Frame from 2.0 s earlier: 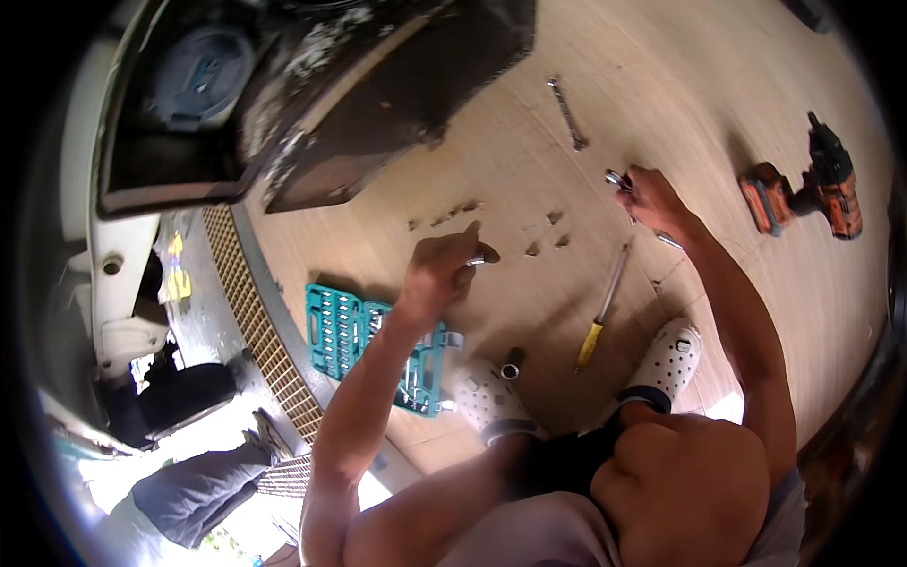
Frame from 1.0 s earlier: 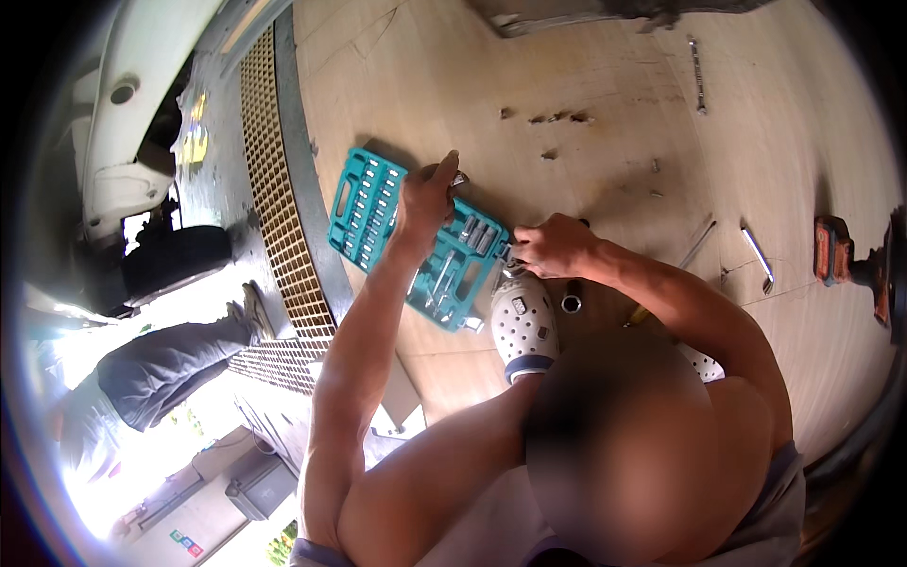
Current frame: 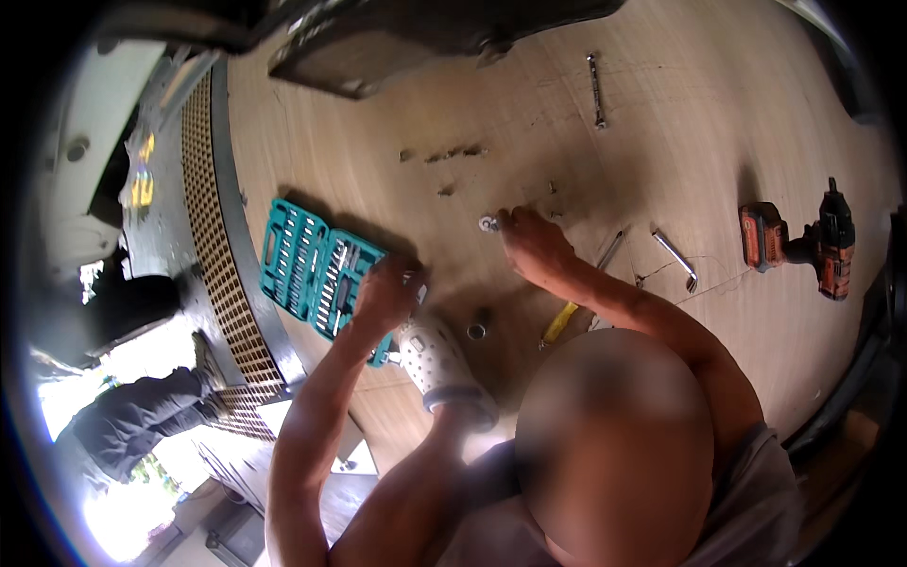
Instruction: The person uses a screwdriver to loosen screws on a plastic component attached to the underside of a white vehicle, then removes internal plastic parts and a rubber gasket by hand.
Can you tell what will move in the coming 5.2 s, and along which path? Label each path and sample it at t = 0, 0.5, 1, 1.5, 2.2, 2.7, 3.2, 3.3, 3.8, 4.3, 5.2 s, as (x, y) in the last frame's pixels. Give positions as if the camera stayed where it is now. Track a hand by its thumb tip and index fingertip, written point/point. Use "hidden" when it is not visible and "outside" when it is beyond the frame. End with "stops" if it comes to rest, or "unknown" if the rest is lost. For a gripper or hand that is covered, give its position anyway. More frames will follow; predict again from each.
yellow-handled screwdriver: (584, 291) (607, 299) (629, 307) (434, 113) (437, 71) (432, 44) (399, 63) (414, 49) (426, 37) (421, 59) (419, 57)
ratchet wrench with dark handle: (507, 224) (528, 267) (520, 265) (513, 263) stops
slim chrome socket: (421, 293) (400, 290) stops
left hand: (427, 270)/(418, 263) (449, 268)/(453, 256) (584, 282)/(562, 272) outside outside outside outside outside outside outside outside
right hand: (515, 243)/(506, 218) (551, 325)/(571, 281) (603, 352)/(630, 306) (452, 292)/(476, 127) (449, 154)/(441, 72) (420, 51)/(404, 91) (493, 127)/(414, 133) (416, 161)/(441, 109) (468, 158)/(467, 47) (441, 176)/(409, 62) (413, 179)/(417, 88)

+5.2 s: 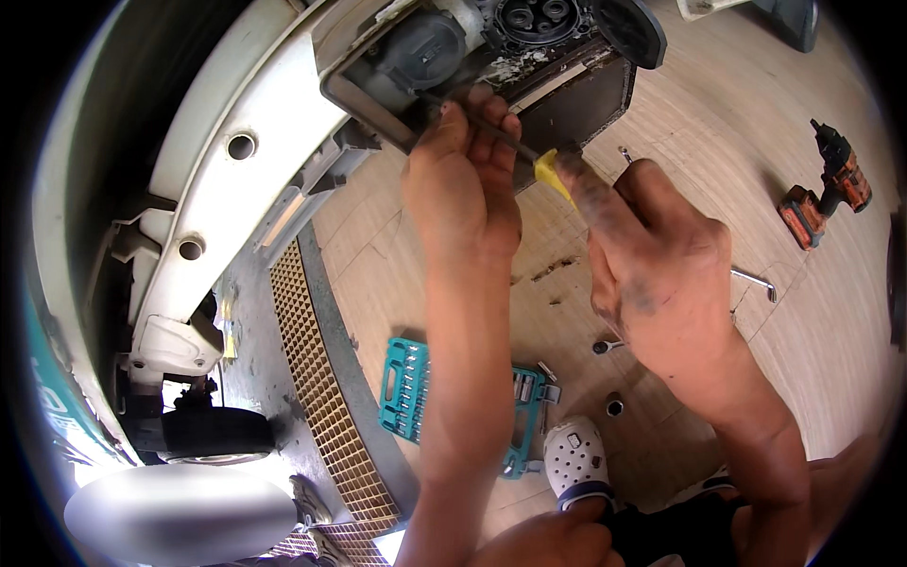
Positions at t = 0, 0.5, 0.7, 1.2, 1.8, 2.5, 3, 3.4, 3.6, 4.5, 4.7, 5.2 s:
yellow-handled screwdriver: (546, 166) (547, 169) (547, 166) (543, 165) (552, 163) (546, 161) (522, 139) (486, 126) (458, 122) (497, 145) (502, 152) (512, 163)
left hand: (443, 104)/(465, 90) (447, 101)/(456, 84) (444, 105)/(451, 83) (446, 98)/(424, 80) (457, 95)/(434, 87) (426, 103)/(441, 80) (411, 91)/(443, 62) (389, 99)/(412, 79) (384, 107)/(402, 83) (388, 111)/(436, 79) (399, 110)/(436, 76) (414, 106)/(451, 82)
right hand: (593, 212)/(580, 166) (602, 212)/(585, 170) (621, 183)/(607, 165) (623, 185)/(630, 129) (630, 199)/(645, 143) (614, 207)/(618, 164) (607, 155)/(606, 116) (581, 147)/(590, 72) (579, 137)/(586, 65) (575, 150)/(578, 94) (573, 157)/(575, 103) (583, 170)/(589, 119)

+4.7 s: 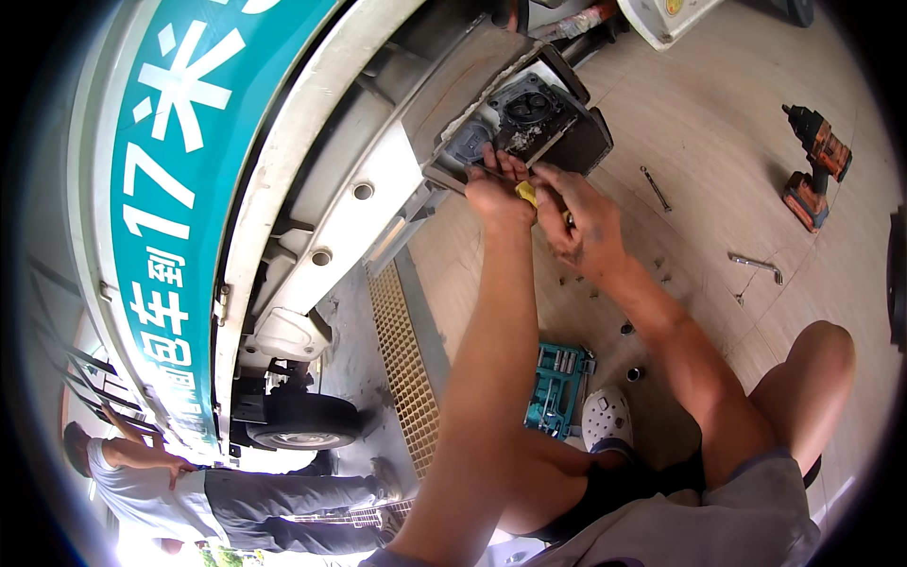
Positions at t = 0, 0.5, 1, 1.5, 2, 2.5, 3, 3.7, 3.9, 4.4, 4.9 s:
yellow-handled screwdriver: (524, 190) (528, 197) (530, 187) (526, 181) (530, 185) (524, 192) (528, 190) (529, 187) (536, 181) (538, 176) (536, 172)
left hand: (468, 165)/(487, 141) (476, 162)/(496, 146) (477, 161)/(490, 146) (473, 151)/(483, 138) (462, 169)/(487, 144) (457, 168)/(490, 146) (463, 168)/(491, 144) (478, 161)/(490, 147) (485, 161)/(488, 149) stops
right hand: (541, 194)/(538, 167) (543, 200)/(543, 175) (547, 199)/(550, 173) (543, 194)/(540, 174) (553, 183)/(550, 159) (537, 203)/(531, 178) (541, 195)/(542, 170) (550, 194)/(550, 167) (558, 181)/(559, 160) (558, 177)/(555, 160) (551, 180)/(545, 161)

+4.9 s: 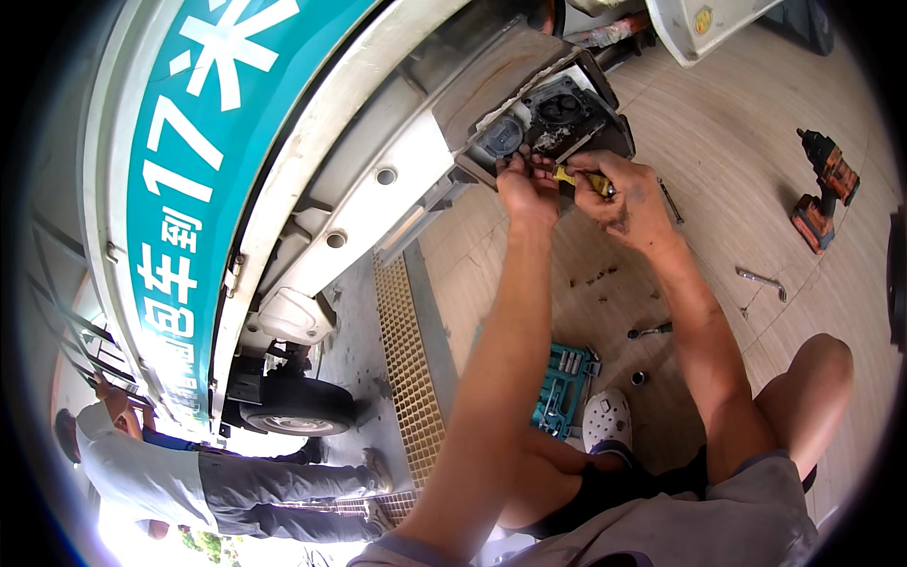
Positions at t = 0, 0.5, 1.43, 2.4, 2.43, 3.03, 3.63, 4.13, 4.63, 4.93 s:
yellow-handled screwdriver: (563, 173) (563, 172) (604, 158) (588, 172) (583, 172) (582, 169) (590, 172) (568, 169) (567, 171) (577, 169)
left hand: (514, 152)/(511, 144) (496, 152)/(509, 139) (495, 152)/(499, 142) (487, 156)/(485, 156) (486, 156)/(485, 155) (483, 155)/(486, 149) (488, 153)/(488, 150) (486, 155)/(488, 150) (488, 155)/(490, 150) (493, 155)/(495, 147)
right hand: (580, 180)/(576, 161) (588, 181)/(578, 156) (643, 160)/(639, 150) (603, 190)/(605, 174) (601, 190)/(603, 174) (599, 189)/(602, 174) (608, 186)/(611, 175) (582, 178)/(578, 184) (587, 186)/(599, 158) (584, 183)/(594, 159)

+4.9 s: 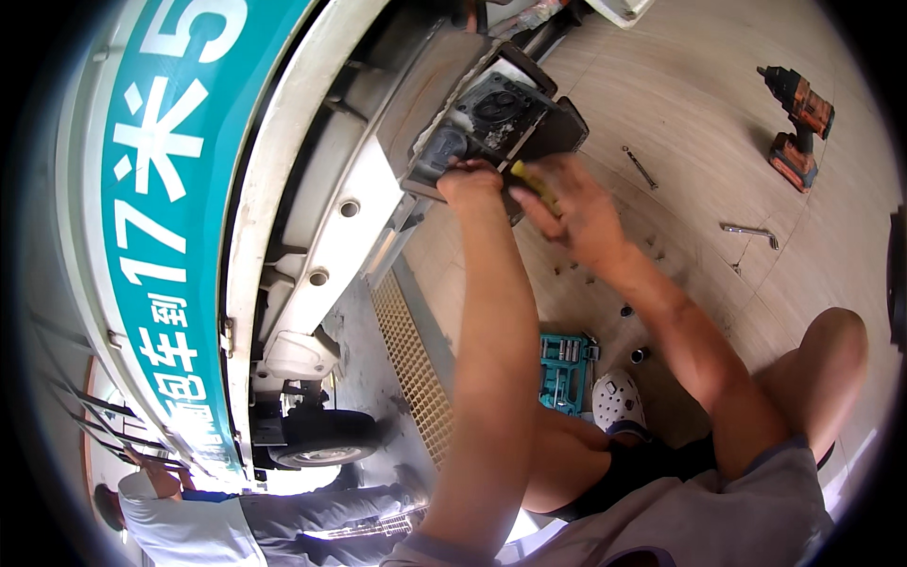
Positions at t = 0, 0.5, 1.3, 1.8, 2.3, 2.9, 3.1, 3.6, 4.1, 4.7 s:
left hand: (446, 165)/(446, 157) (450, 165)/(451, 158) (456, 163)/(456, 156) (458, 167)/(456, 156) (455, 161)/(450, 157) (452, 164)/(447, 154) (452, 164)/(448, 154) (531, 204)/(536, 208) (642, 321)/(636, 316) (468, 202)/(460, 190)
right hand: (529, 181)/(534, 155) (544, 173)/(543, 161) (545, 173)/(543, 160) (540, 180)/(540, 164) (534, 180)/(533, 166) (545, 183)/(540, 169) (539, 180)/(537, 165) (546, 170)/(544, 143) (542, 176)/(530, 147) (537, 194)/(531, 160)

